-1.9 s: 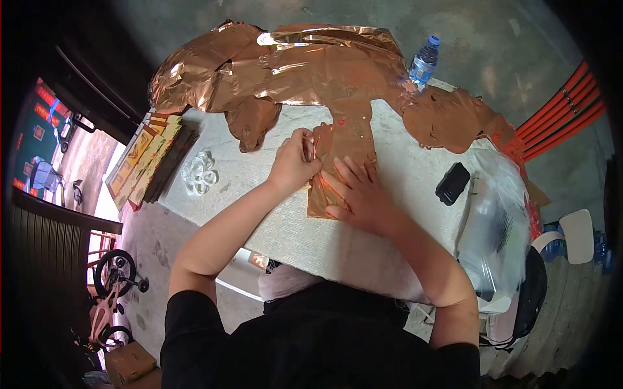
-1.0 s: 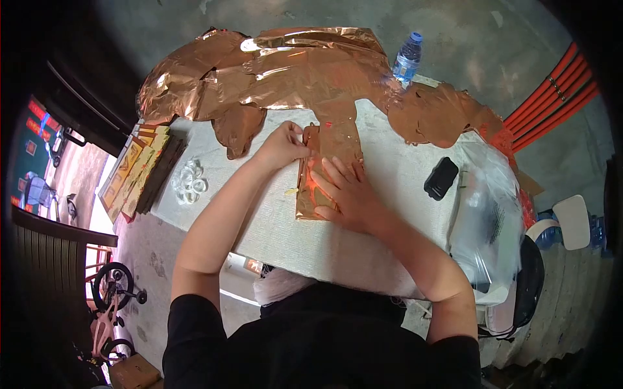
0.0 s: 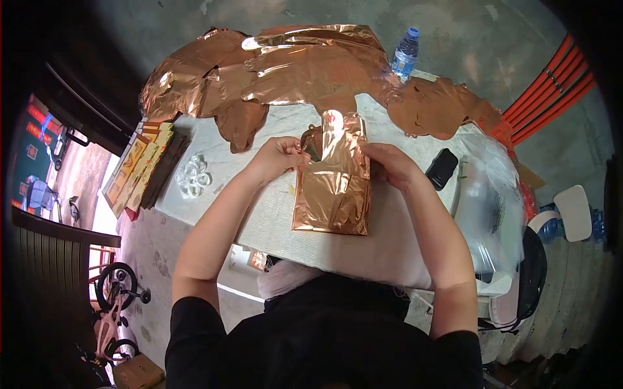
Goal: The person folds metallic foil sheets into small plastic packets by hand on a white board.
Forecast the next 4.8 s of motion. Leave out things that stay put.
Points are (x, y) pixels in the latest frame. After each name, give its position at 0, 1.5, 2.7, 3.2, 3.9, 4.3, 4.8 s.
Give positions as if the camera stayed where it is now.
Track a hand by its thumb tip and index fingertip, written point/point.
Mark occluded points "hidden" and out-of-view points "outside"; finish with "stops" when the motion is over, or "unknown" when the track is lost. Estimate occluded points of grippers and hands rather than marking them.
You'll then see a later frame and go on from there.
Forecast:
folded copper foil sheet: (332, 177) (335, 181) (338, 187) (337, 208) (340, 215) (336, 216) (329, 216)
left hand: (308, 160)/(305, 156) (309, 161)/(310, 161) (309, 172)/(308, 170) (307, 184)/(313, 178) (303, 228)/(323, 204) (303, 228)/(324, 205) (289, 211)/(311, 180)
right hand: (360, 155)/(356, 157) (359, 167)/(360, 170) (362, 171)/(362, 171) (369, 189)/(369, 186) (375, 198)/(369, 193) (344, 201)/(342, 176) (333, 226)/(341, 184)

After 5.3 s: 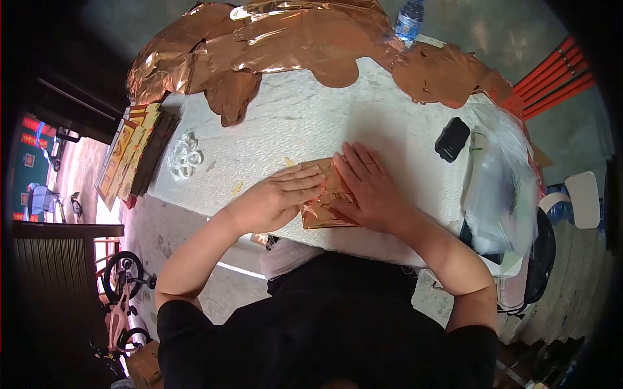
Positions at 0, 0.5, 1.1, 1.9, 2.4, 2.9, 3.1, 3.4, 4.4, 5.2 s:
folded copper foil sheet: (331, 194) (330, 216) (333, 218) (338, 144) (356, 147) (367, 143) (367, 144) (367, 145) (405, 128) (399, 127)
cardboard backing card: hidden hidden hidden hidden hidden (108, 159) (110, 161) (108, 158) (330, 172) (330, 172)
left hand: (294, 205)/(324, 189) (306, 247)/(322, 223) (311, 243)/(321, 214) (301, 167)/(305, 169) (314, 159)/(330, 167) (146, 146)/(138, 141) (143, 151)/(138, 152) (134, 145)/(134, 144) (231, 148)/(230, 135) (311, 162)/(322, 150)
right hand: (336, 203)/(342, 156) (336, 227)/(338, 181) (338, 224)/(340, 179) (390, 169)/(376, 151) (386, 160)/(377, 161) (398, 152)/(393, 156) (397, 153)/(390, 155) (397, 155)/(391, 155) (438, 145)/(425, 140) (433, 140)/(426, 141)

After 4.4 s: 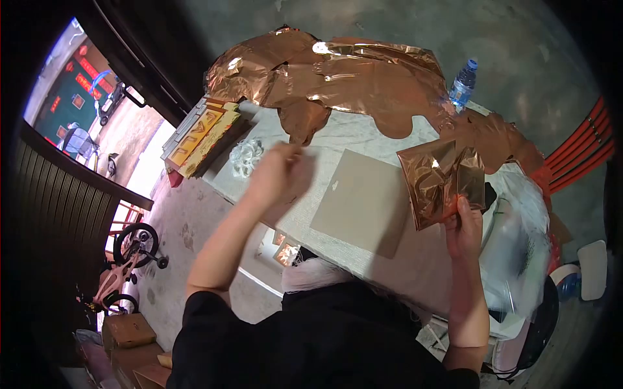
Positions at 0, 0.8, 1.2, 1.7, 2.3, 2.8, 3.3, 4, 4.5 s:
folded copper foil sheet: (441, 182) (436, 181) (415, 187) (385, 215) stops
left hand: (298, 164)/(299, 153) (359, 195)/(371, 187) (330, 213)/(342, 194) (351, 225)/(361, 203) (368, 239)/(391, 209) (360, 243)/(379, 195) (360, 184)/(355, 178) (368, 179)/(366, 179) (383, 184)/(378, 182)
right hand: (464, 200)/(454, 194) (461, 196)/(455, 196) (440, 198)/(434, 202) (402, 208)/(403, 207) (393, 241)/(408, 183) unknown

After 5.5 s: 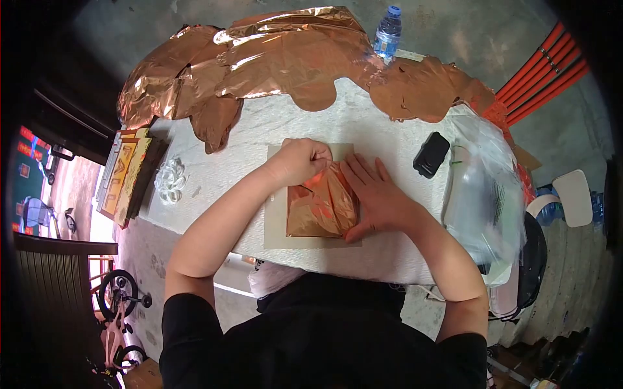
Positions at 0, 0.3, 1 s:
left hand: (324, 165)/(324, 167) (322, 164)/(322, 159) (299, 240)/(304, 167)

